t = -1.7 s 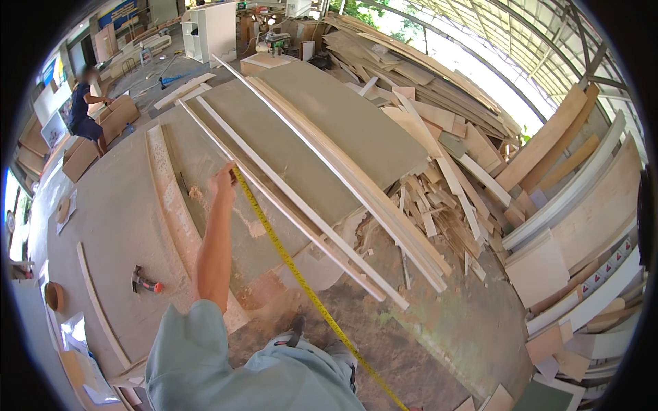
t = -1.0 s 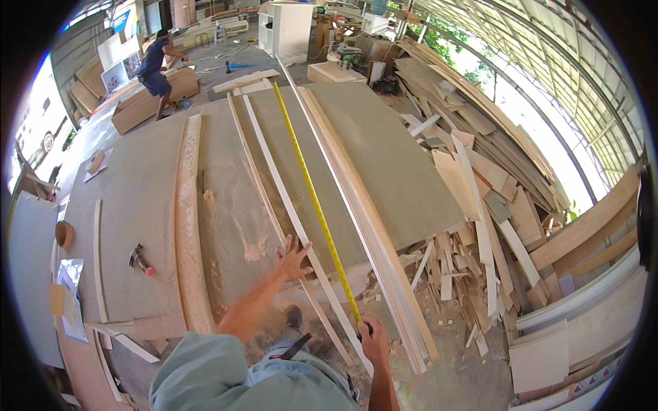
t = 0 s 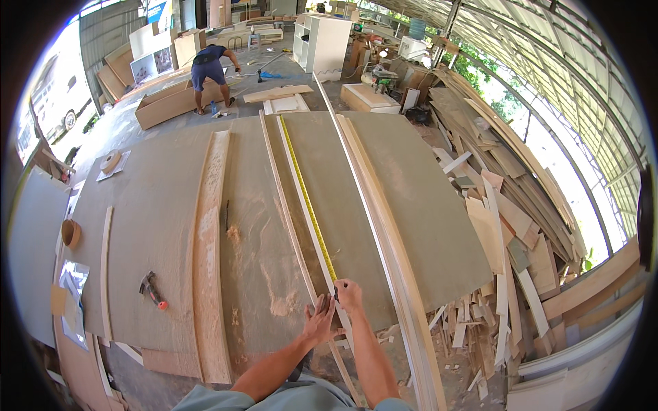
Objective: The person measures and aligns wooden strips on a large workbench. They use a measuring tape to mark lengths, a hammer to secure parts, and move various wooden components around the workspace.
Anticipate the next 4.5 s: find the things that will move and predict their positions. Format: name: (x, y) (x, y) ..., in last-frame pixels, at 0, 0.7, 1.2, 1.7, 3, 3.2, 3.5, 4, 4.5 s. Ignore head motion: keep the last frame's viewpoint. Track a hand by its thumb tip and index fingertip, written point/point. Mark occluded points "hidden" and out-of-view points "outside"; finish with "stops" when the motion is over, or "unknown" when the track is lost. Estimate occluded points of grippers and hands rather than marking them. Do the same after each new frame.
black tape measure with yellow blade: (340, 290) (336, 286) (381, 389) outside outside outside outside stops
left hand: (345, 333)/(331, 299) (342, 330)/(328, 296) (337, 328)/(325, 291) (326, 315)/(315, 279) (364, 406)/(372, 397) (365, 408)/(369, 401) (365, 407)/(365, 400) stops
right hand: (336, 281)/(336, 283) (334, 280)/(334, 283) (376, 387)/(378, 382) outside outside outside outside outside outside

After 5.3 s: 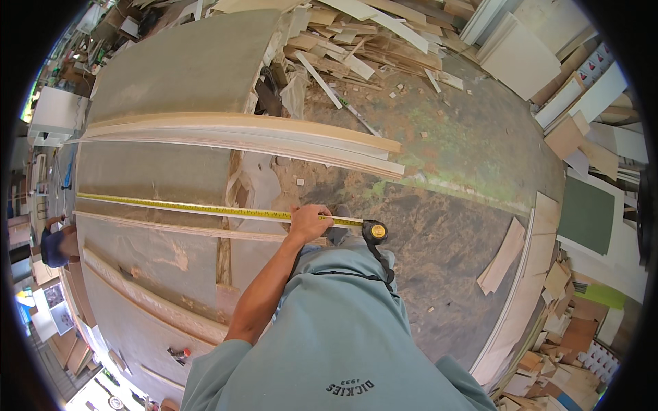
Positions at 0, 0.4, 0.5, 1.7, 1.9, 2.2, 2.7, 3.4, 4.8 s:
black tape measure with yellow blade: (374, 231) (374, 231) (374, 231) (373, 231) (373, 231) (372, 231) (372, 232) (373, 232) (300, 255)
left hand: (331, 223)/(328, 220) (332, 223)/(328, 219) (332, 223)/(327, 219) (341, 226)/(322, 222) (343, 226)/(321, 222) (345, 227)/(320, 221) (349, 228)/(317, 220) (348, 221)/(322, 213) (270, 242)/(279, 236)
right hand: (382, 296)/(379, 300) (381, 297)/(378, 300) (381, 297)/(378, 300) (379, 300)/(376, 301) (379, 301)/(376, 300) (379, 301)/(376, 300) (380, 302)/(377, 300) (379, 233)/(378, 204) (284, 241)/(273, 235)

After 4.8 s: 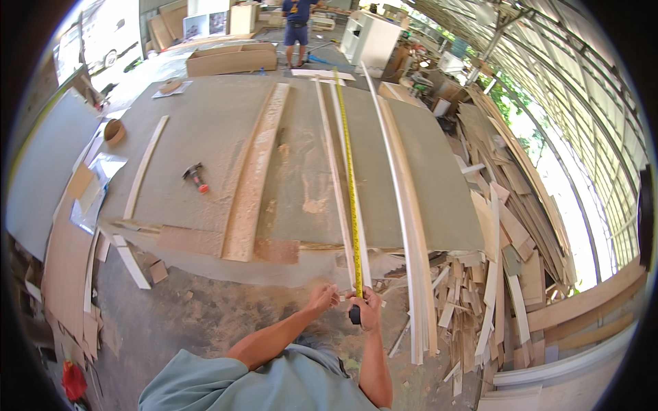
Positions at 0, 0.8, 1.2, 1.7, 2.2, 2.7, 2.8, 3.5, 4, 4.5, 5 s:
black tape measure with yellow blade: (356, 312) (263, 316) (176, 266) (117, 218) (120, 202) (113, 199) stops
claw hammer with red and black handle: (196, 178) (196, 178) (196, 178) (196, 179) (204, 197) (298, 286) (307, 287) (257, 252) (262, 283) (277, 359) (353, 382)
T-shaped wooden cutting guide: (253, 170) (253, 170) (253, 170) (253, 170) (253, 170) (253, 170) (255, 164) (241, 167) (236, 182) (195, 249) (170, 270)
left hand: (332, 285)/(334, 292) (208, 320)/(217, 321) (176, 265)/(191, 262) (133, 231)/(125, 220) (130, 211)/(120, 201) (188, 254)/(190, 239) (202, 268)/(206, 248) (238, 271)/(226, 237) (233, 285)/(224, 255) (195, 364)/(182, 354) (157, 372)/(161, 367)
right hand: (352, 298)/(352, 288) (267, 301)/(264, 302) (184, 261)/(182, 262) (186, 196)/(191, 185) (200, 205)/(212, 205) (295, 280)/(302, 290) (303, 278)/(306, 285) (244, 249)/(276, 233) (248, 281)/(263, 265) (263, 358)/(278, 355) (344, 374)/(349, 378)

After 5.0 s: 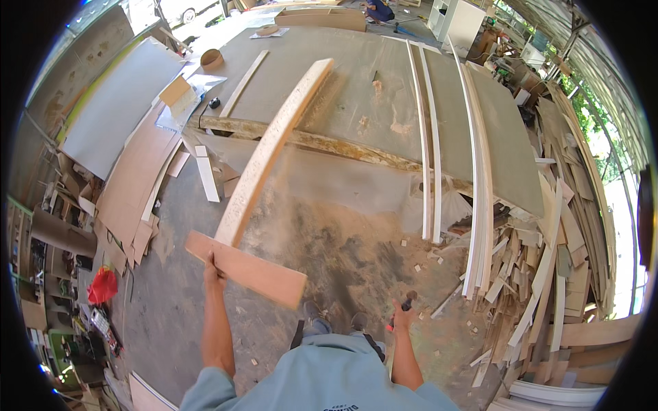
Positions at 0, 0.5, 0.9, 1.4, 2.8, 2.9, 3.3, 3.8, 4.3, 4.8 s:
claw hammer with red and black handle: (402, 310) (430, 363) (424, 327) (358, 229) (310, 197) (317, 199) (303, 202) (313, 164) (307, 158) (291, 160)
T-shaped wooden cutting guide: (267, 154) (277, 158) (300, 149) (314, 148) (309, 141) (307, 140) (304, 143) (298, 159) (282, 159) (275, 157)
left hand: (212, 253)/(219, 251) (223, 251)/(227, 251) (252, 257)/(239, 250) (297, 253)/(291, 249) (289, 255)/(282, 250) (288, 254)/(282, 249) (281, 264)/(275, 258) (255, 315)/(248, 308) (250, 318)/(244, 313) (251, 320)/(245, 316)
right hand: (396, 301)/(399, 308) (425, 354)/(423, 360) (416, 321)/(416, 326) (362, 225)/(350, 231) (314, 198)/(309, 206) (316, 199)/(310, 208) (302, 202)/(299, 212) (319, 166)/(311, 174) (313, 160)/(307, 169) (297, 163)/(292, 171)

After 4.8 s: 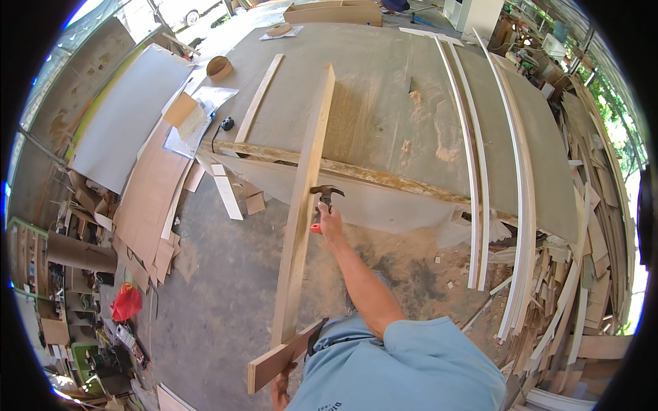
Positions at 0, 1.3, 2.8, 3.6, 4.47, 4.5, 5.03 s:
claw hammer with red and black handle: (324, 207) (307, 133) (422, 260) (448, 222) (451, 194) (452, 193) (447, 168)
T-shaped wooden cutting guide: (303, 200) (285, 167) (379, 124) (386, 113) stops
left hand: (288, 366)/(281, 361) (266, 306)/(260, 305) (356, 230)/(366, 206) (368, 214)/(381, 187) (360, 206)/(373, 181) (360, 206)/(372, 181) (358, 207)/(370, 176)
right hand: (328, 199)/(323, 209) (308, 133)/(304, 145) (432, 253)/(427, 255) (438, 229)/(436, 235) (444, 202)/(445, 211) (444, 200)/(447, 208) (446, 172)/(458, 169)

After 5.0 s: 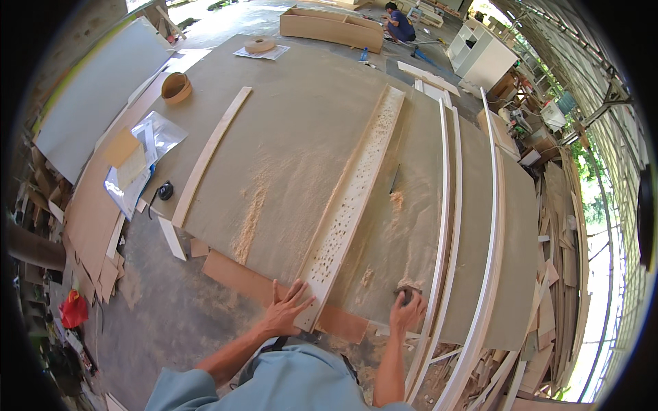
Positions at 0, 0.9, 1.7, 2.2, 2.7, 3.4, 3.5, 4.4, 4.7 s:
black tape measure with yellow blade: (164, 191) (164, 191) (162, 189) (242, 201) (385, 256) (425, 209) (424, 204) (420, 199) (421, 199)
left hand: (299, 327)/(317, 298) (161, 228)/(160, 229) (159, 194)/(157, 180) (243, 209)/(234, 194) (370, 252)/(369, 246) (343, 240)/(319, 216) (339, 259)/(315, 229) (332, 270)/(319, 238) (333, 269)/(320, 237)
right hand: (403, 294)/(416, 292) (369, 261)/(371, 258) (355, 405)/(356, 406) (349, 296)/(369, 278) (365, 261)/(375, 238) (419, 208)/(420, 207) (419, 203)/(420, 203) (415, 199)/(416, 200) (415, 199)/(416, 200)

